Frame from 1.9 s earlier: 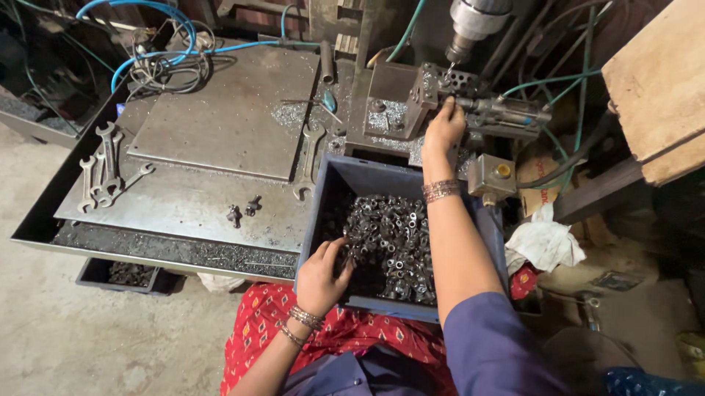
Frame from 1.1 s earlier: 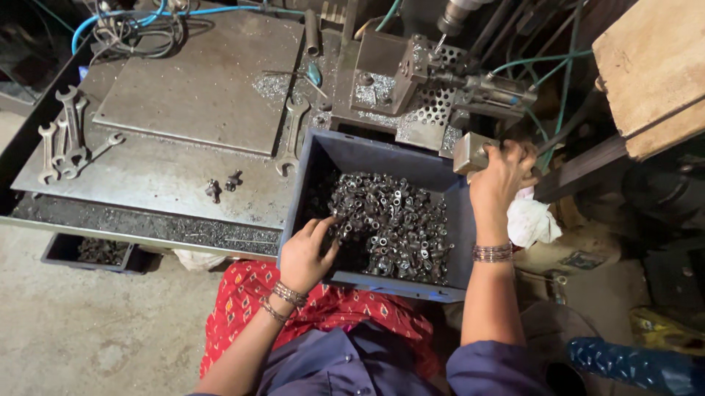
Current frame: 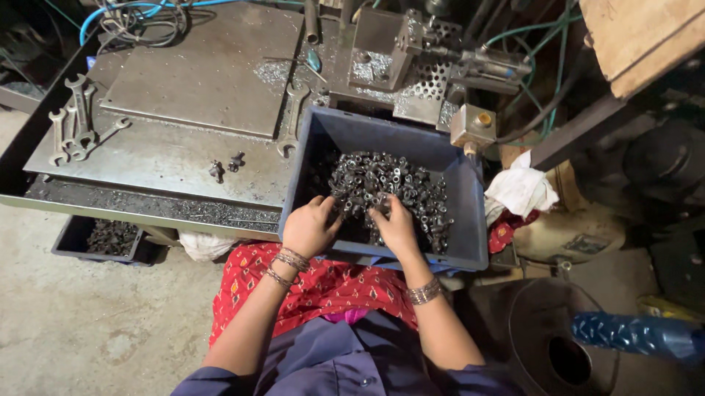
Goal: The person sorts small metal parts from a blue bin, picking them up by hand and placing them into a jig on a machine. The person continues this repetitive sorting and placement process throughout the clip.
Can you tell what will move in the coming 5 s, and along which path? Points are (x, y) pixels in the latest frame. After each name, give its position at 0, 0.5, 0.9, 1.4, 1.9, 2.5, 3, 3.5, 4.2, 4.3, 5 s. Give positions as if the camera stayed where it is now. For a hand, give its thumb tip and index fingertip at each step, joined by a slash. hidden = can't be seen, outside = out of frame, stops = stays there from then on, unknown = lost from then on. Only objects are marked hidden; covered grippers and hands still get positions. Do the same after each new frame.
small metal part with hole: (378, 201) (389, 195) (380, 195) (396, 191) (371, 198) (381, 195) (375, 194) (390, 165) (412, 113) (415, 105) (437, 52)
left hand: (342, 216)/(331, 207) (341, 214)/(331, 205) (340, 210)/(331, 202) (342, 211)/(331, 203) (345, 211)/(336, 203) (353, 207)/(345, 198) (352, 207)/(345, 197) (348, 206)/(339, 198) (343, 208)/(334, 198) stops
right hand: (372, 211)/(380, 197) (384, 202)/(385, 189) (381, 198)/(376, 192) (391, 193)/(392, 186) (376, 201)/(371, 201) (385, 195)/(379, 195) (380, 198)/(378, 197) (389, 168)/(388, 171) (446, 40)/(433, 61) (436, 54)/(431, 75) (440, 37)/(439, 44)

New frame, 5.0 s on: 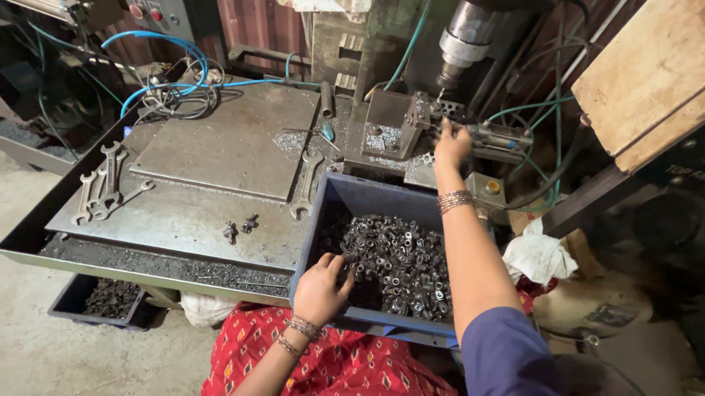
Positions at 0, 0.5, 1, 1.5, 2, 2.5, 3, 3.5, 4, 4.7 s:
small metal part with hole: hidden hidden hidden hidden (364, 259) (389, 260) (387, 256) (391, 258) stops
left hand: (352, 273)/(345, 260) (353, 270)/(345, 258) (356, 267)/(344, 263) (358, 264)/(346, 241) (366, 272)/(350, 260) (360, 267)/(349, 260) (358, 267)/(344, 264) (356, 267)/(343, 266) (358, 268)/(345, 265) (360, 268)/(349, 265)
right hand: (445, 111)/(443, 117) (473, 159)/(479, 152) (503, 193)/(493, 179) (359, 250)/(359, 251) (379, 244)/(374, 246) (400, 239)/(392, 241) (394, 243)/(390, 238) (401, 242)/(397, 239) (393, 241)/(388, 239) (400, 243)/(391, 245)

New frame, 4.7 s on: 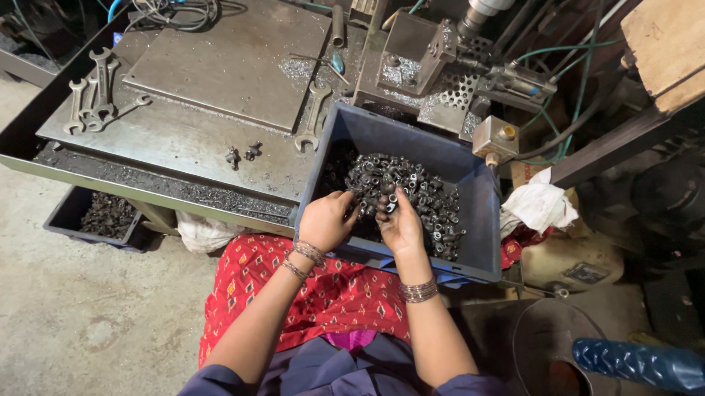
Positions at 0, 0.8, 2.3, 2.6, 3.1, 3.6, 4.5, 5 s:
small metal part with hole: (391, 202) (389, 204) (476, 72) (463, 60) (472, 60) stops
left hand: (360, 208)/(349, 204) (359, 208)/(348, 205) (348, 210)/(336, 208) (347, 211)/(333, 209) (345, 207)/(332, 205) (349, 204)/(336, 203) (339, 195)/(338, 169) (341, 212)/(342, 167)
right hand: (399, 189)/(390, 190) (395, 190)/(388, 191) (467, 77)/(473, 63) (460, 48)/(458, 53) (489, 109)/(487, 94) (514, 139)/(503, 129) (346, 225)/(346, 194) (348, 224)/(350, 207)

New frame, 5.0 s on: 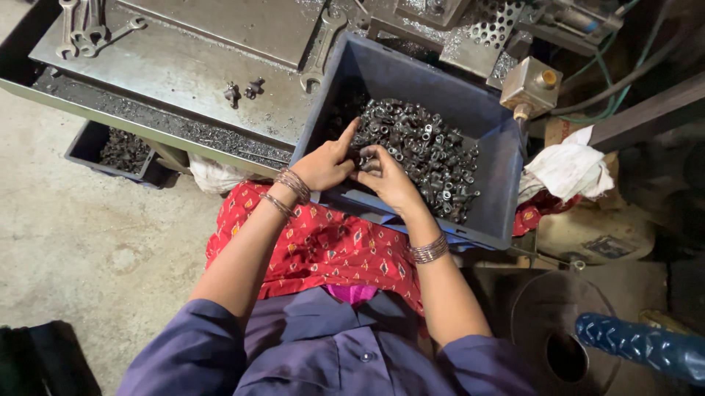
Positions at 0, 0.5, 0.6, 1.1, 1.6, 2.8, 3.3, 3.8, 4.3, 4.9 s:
small dark metal rocker part: (254, 87) (254, 87) (254, 87) (262, 90) (262, 71) hidden hidden hidden hidden hidden
small metal part with hole: outside outside outside outside outside outside outside outside outside (484, 29)
small metal part with hole: (367, 161) (392, 153) (384, 152) (376, 157) (374, 158) (403, 153) (407, 149) (401, 152) hidden hidden
left hand: (349, 163)/(353, 114) (314, 126)/(319, 103) (276, 113)/(278, 100) (264, 90)/(244, 70) (267, 68)/(269, 68) (375, 174)/(361, 162) (376, 175)/(360, 163) (377, 177)/(361, 166) (377, 171)/(364, 164) (387, 169)/(370, 165)
right hand: (355, 176)/(359, 159) (387, 153)/(388, 144) (385, 155)/(387, 146) (377, 162)/(381, 154) (371, 160)/(376, 153) (413, 146)/(395, 154) (414, 148)/(398, 142) (409, 152)/(400, 145) outside/(482, 10) (486, 27)/(481, 46)

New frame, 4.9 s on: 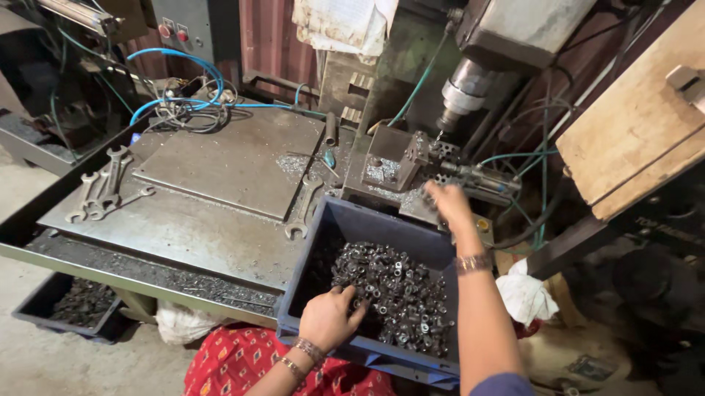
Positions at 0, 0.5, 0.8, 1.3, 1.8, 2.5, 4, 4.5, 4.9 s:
small metal part with hole: hidden hidden hidden hidden hidden (356, 291) (362, 290) (359, 292) (371, 300)
left hand: (366, 302)/(349, 299) (358, 307)/(345, 302) (357, 306)/(342, 304) (358, 301)/(344, 299) (360, 301)/(346, 292) (358, 299)/(342, 282) (358, 298)/(343, 293) (359, 303)/(342, 295) (365, 310)/(342, 304)
right hand: (431, 179)/(430, 192) (436, 164)/(445, 157) (438, 154)/(424, 161) (476, 235)/(477, 223) (481, 231)/(476, 219) (370, 291)/(367, 287) (377, 296)/(373, 288) (377, 297)/(374, 292) (379, 291)/(379, 293)

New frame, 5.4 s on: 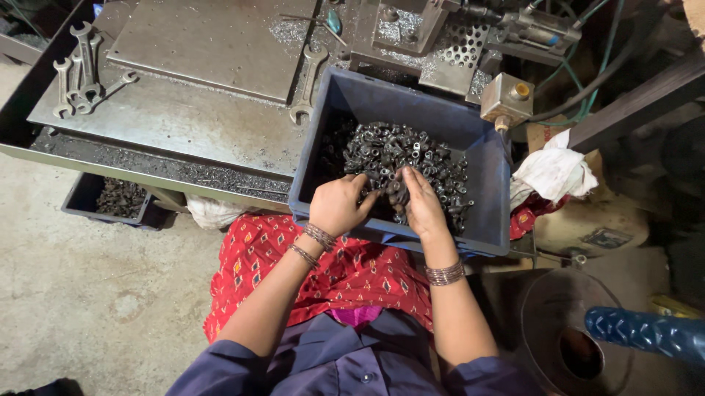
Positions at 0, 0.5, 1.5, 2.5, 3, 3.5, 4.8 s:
small metal part with hole: (399, 185) (443, 104) hidden (469, 24) (475, 12) stops
left hand: (376, 194)/(360, 188) (373, 188)/(360, 187) (373, 188)/(361, 189) (369, 191)/(358, 191) (370, 188)/(358, 181) (372, 173)/(362, 171) (373, 176)/(361, 172)
right hand: (408, 169)/(398, 176) (444, 82)/(439, 89) (476, 8)/(465, 31) (469, 17)/(470, 17) (503, 122)/(518, 95) (448, 151)/(445, 127) (374, 187)/(379, 176)

